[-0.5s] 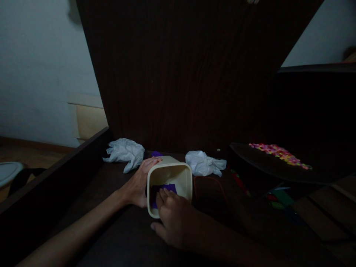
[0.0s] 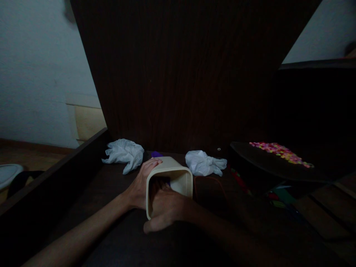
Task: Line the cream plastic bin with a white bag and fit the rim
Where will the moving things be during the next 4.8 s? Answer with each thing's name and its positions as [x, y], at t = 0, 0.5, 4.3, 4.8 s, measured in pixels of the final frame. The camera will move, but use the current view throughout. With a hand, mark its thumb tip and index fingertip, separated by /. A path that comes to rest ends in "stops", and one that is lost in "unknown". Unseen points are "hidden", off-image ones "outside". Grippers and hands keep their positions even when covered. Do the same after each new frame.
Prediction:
purple cloth: [164, 182] [162, 187] [158, 189] [155, 195]
right hand: [142, 232]/[142, 188] [139, 237]/[139, 191] [146, 220]/[151, 197] [143, 220]/[147, 211]

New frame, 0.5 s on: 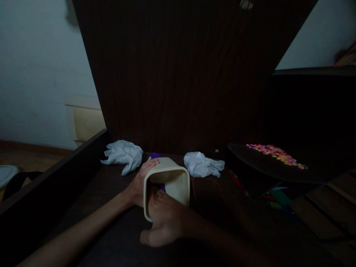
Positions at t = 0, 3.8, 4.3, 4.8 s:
purple cloth: [160, 188] [157, 190] [153, 196] [161, 185]
right hand: [137, 238]/[138, 192] [145, 221]/[149, 199] [141, 222]/[146, 212] [141, 229]/[145, 195]

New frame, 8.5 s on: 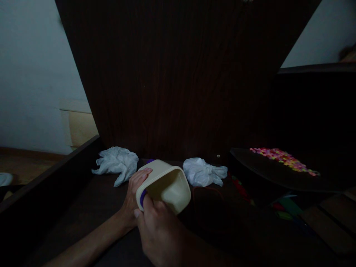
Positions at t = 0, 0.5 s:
purple cloth: [144, 197] [146, 204]
right hand: [138, 215]/[139, 204] outside/[143, 207]

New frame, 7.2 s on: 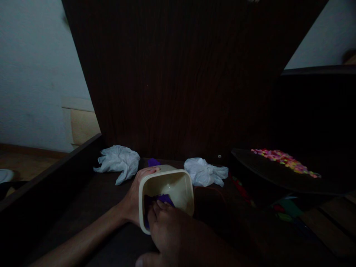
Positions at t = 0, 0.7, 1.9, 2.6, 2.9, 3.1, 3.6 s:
purple cloth: [157, 202] hidden [168, 203] [168, 198] [168, 196] [160, 204] [168, 208]
left hand: [153, 227]/[154, 174] [159, 238]/[158, 182] [157, 226]/[155, 171] [156, 240]/[158, 184] [155, 238]/[157, 183] [153, 227]/[156, 177] [155, 232]/[157, 174]
right hand: [134, 264]/[146, 209] [140, 259]/[147, 199] [149, 259]/[161, 203] [144, 266]/[153, 194] [152, 215]/[150, 197] [153, 223]/[147, 211] [165, 222]/[164, 207]

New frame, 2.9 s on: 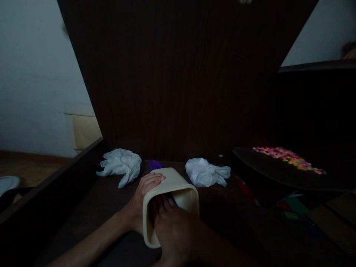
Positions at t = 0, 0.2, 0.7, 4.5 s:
purple cloth: [170, 198] [162, 206] [171, 209] hidden
left hand: [158, 240]/[158, 185] [156, 229]/[157, 179] [158, 234]/[158, 176] [162, 219]/[154, 176]
right hand: [155, 218]/[153, 199] [155, 226]/[150, 213] [168, 224]/[166, 209] [134, 255]/[142, 199]

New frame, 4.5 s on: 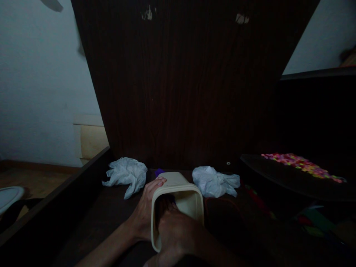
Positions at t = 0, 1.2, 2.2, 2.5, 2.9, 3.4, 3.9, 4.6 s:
left hand: [172, 234]/[163, 185] [172, 241]/[165, 187] [172, 238]/[164, 184] [172, 236]/[168, 189] [173, 235]/[165, 187] [169, 223]/[162, 176] [174, 229]/[167, 186] [168, 223]/[166, 173]
right hand: outside/[150, 210] [176, 228]/[168, 217] unknown

